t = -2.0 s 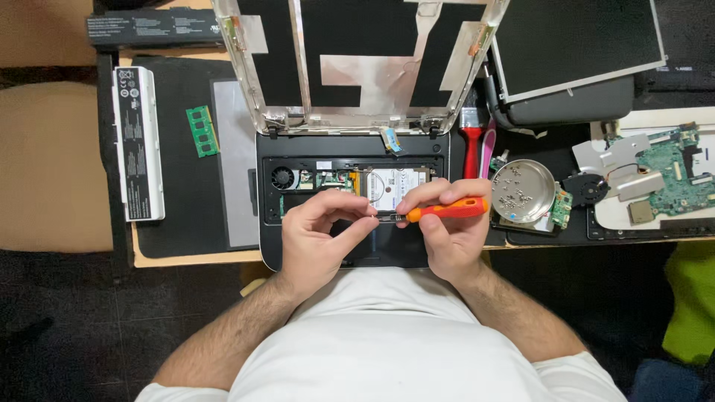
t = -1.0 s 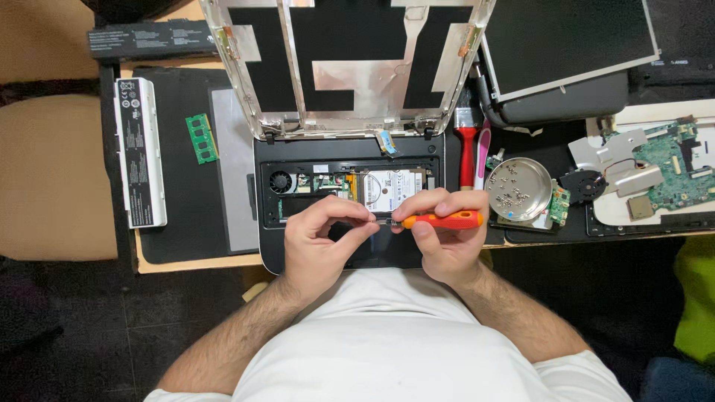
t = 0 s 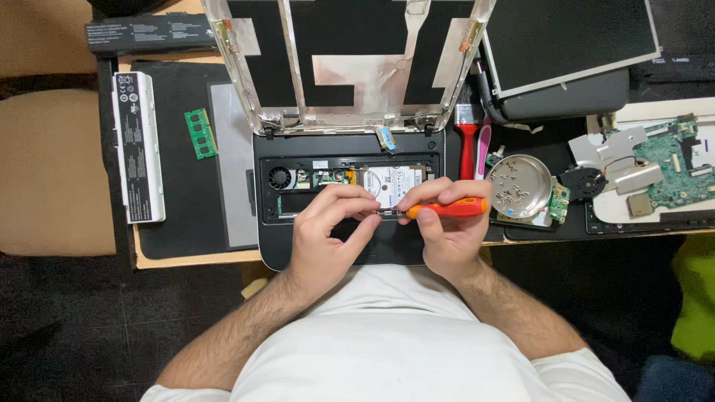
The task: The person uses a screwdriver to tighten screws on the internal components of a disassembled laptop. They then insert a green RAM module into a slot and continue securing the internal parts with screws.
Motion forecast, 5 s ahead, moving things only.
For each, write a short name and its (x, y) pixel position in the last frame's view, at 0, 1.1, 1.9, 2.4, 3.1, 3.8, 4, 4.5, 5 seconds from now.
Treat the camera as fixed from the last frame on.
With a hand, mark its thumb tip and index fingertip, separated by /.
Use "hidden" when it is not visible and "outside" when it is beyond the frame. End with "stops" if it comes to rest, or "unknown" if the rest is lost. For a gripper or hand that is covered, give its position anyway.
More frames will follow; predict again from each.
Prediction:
orange and red screwdriver: (440, 209) (433, 201) (399, 175) (386, 183) (380, 186) (366, 192) (362, 187) (351, 196) (358, 193)
left hand: (375, 213)/(378, 203) (338, 214)/(333, 210) (350, 232)/(343, 204) stops
right hand: (422, 209)/(446, 198) (415, 200)/(430, 190) (380, 181)/(392, 163) (366, 192)/(376, 178) (364, 194)/(371, 181) (357, 200)/(357, 171) (356, 194)/(352, 158) (348, 207)/(343, 187) (353, 202)/(355, 185)

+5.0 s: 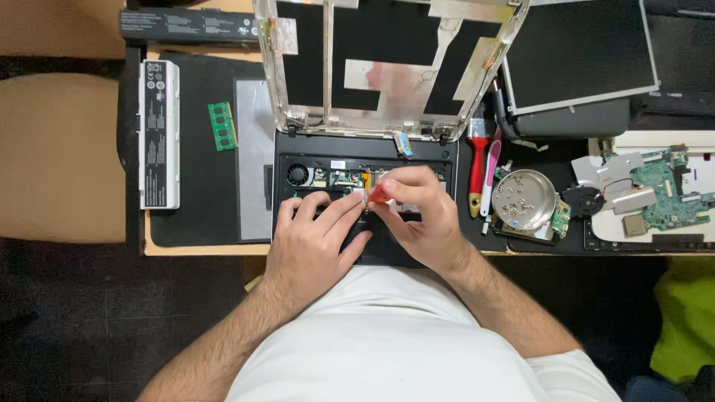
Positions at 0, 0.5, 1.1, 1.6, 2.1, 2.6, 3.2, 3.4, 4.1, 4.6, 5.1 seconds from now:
orange and red screwdriver: (380, 193) (385, 195) (380, 199) (380, 201) (381, 202) (377, 207) (379, 205) (379, 206) (396, 198) (428, 186) (451, 202)
right hand: (373, 202)/(380, 185) (375, 203)/(387, 187) (374, 203)/(383, 192) (374, 205)/(383, 196) (376, 206)/(385, 194) (372, 214)/(378, 200) (372, 212)/(381, 198) (372, 213)/(380, 201) (384, 210)/(412, 184) (414, 196)/(451, 166) (433, 208)/(445, 173)

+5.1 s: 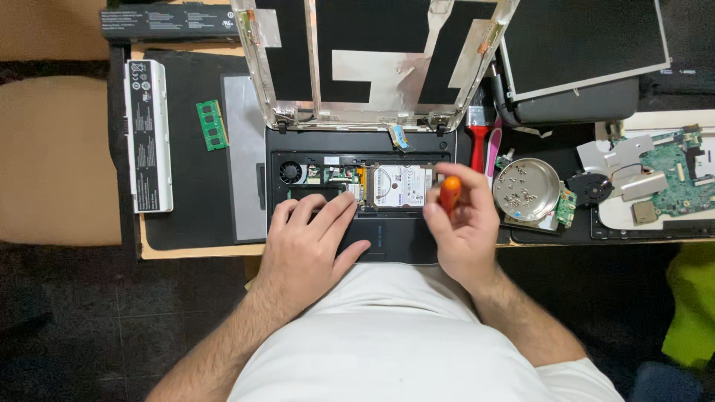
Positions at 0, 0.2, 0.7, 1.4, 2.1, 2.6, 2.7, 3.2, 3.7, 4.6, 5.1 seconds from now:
orange and red screwdriver: (449, 195) (434, 221) (389, 206) (420, 210) (387, 213) (384, 206) (383, 206) (383, 203) (386, 200) (390, 161) (387, 165)
left hand: (368, 238)/(354, 206) (361, 242)/(350, 214) (356, 231)/(347, 216) (380, 196)/(378, 195) (367, 197)/(367, 195) (354, 209)/(346, 201) (354, 211)/(347, 201) (358, 208)/(357, 200) (366, 195)/(365, 192) (362, 201)/(362, 199) (362, 199)/(364, 195)
right hand: (430, 203)/(443, 166) (407, 220)/(407, 207) (389, 209)/(385, 196) (397, 198)/(399, 197) (387, 212)/(381, 197) (384, 210)/(382, 195) (385, 207)/(381, 194) (389, 203)/(380, 192) (380, 207)/(376, 187) (407, 168)/(394, 161) (380, 199)/(373, 197)

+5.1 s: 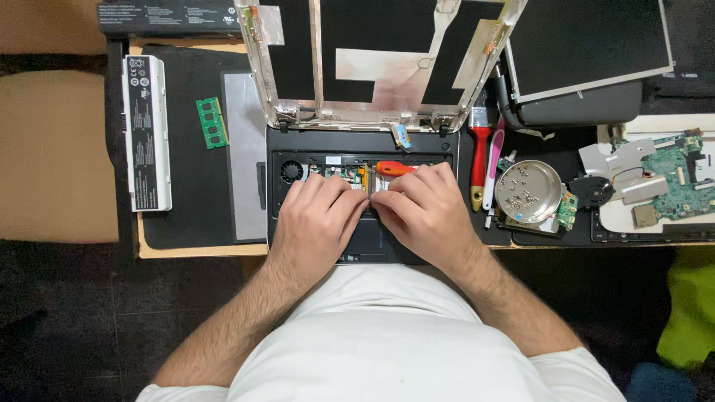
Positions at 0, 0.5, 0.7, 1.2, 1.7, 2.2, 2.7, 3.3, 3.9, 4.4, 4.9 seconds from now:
orange and red screwdriver: (400, 169) (400, 169) (400, 169) (400, 169) (400, 169) (400, 169) (401, 168) (418, 175) (440, 180) (413, 175) (435, 173)
left hand: (362, 199)/(364, 195) (361, 198)/(358, 198) (360, 198)/(360, 197) (363, 200)/(360, 196) (366, 204)/(361, 199) (367, 206)/(363, 193) (369, 211)/(365, 192) (372, 213)/(364, 194) (369, 220)/(365, 196) (372, 219)/(364, 195) (335, 254)/(328, 236)
right hand: (381, 199)/(374, 197) (381, 197)/(377, 192) (382, 196)/(379, 192) (380, 194)/(377, 190) (377, 190)/(382, 187) (378, 195)/(378, 187) (418, 191)/(415, 175) (413, 190)/(417, 180) (432, 193)/(425, 176) (410, 189)/(405, 177) (422, 189)/(425, 170)

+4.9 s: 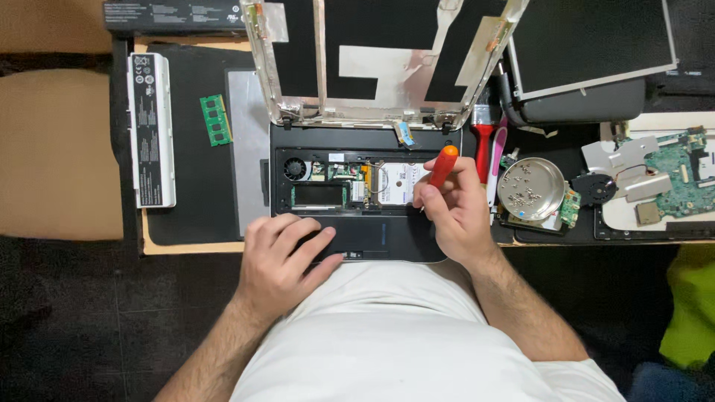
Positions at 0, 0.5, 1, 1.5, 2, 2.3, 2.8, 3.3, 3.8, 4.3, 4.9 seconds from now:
orange and red screwdriver: (440, 171) (431, 178) (441, 178) (414, 179) (406, 174) stops
green RAM module: (216, 119) (216, 119) (216, 119) (216, 119) (211, 137) (310, 199) (316, 196) stops
left hand: (340, 251)/(333, 234) (337, 239)/(317, 220) (309, 222)/(323, 217) (229, 143)/(195, 97) (219, 139)/(201, 107) (311, 203)/(317, 192) (298, 194)/(303, 183) stops
right hand: (427, 187)/(429, 168) (418, 192)/(424, 177) (428, 190)/(429, 174) (421, 187)/(431, 165) (393, 213)/(395, 210) (334, 216)/(332, 192) (342, 190)/(327, 187) stops

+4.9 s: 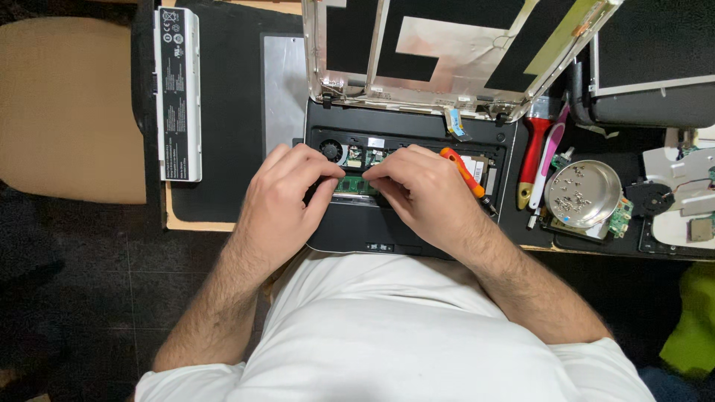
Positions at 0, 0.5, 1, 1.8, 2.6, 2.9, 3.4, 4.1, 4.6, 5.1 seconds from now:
left hand: (331, 176)/(341, 174) (331, 175)/(341, 173) (330, 174)/(343, 172) (328, 173)/(345, 172) (330, 172)/(344, 172) (331, 175)/(344, 174) (334, 194)/(347, 173) (346, 201)/(347, 176) (353, 204)/(343, 178) (383, 219)/(383, 217)
right hand: (377, 181)/(365, 179) (375, 180)/(365, 179) (379, 182)/(364, 177) (378, 179)/(365, 176) (376, 180)/(365, 179) (376, 180)/(367, 179) (364, 220)/(365, 177) (364, 218)/(368, 177) (362, 226)/(367, 182) (455, 231)/(464, 245)

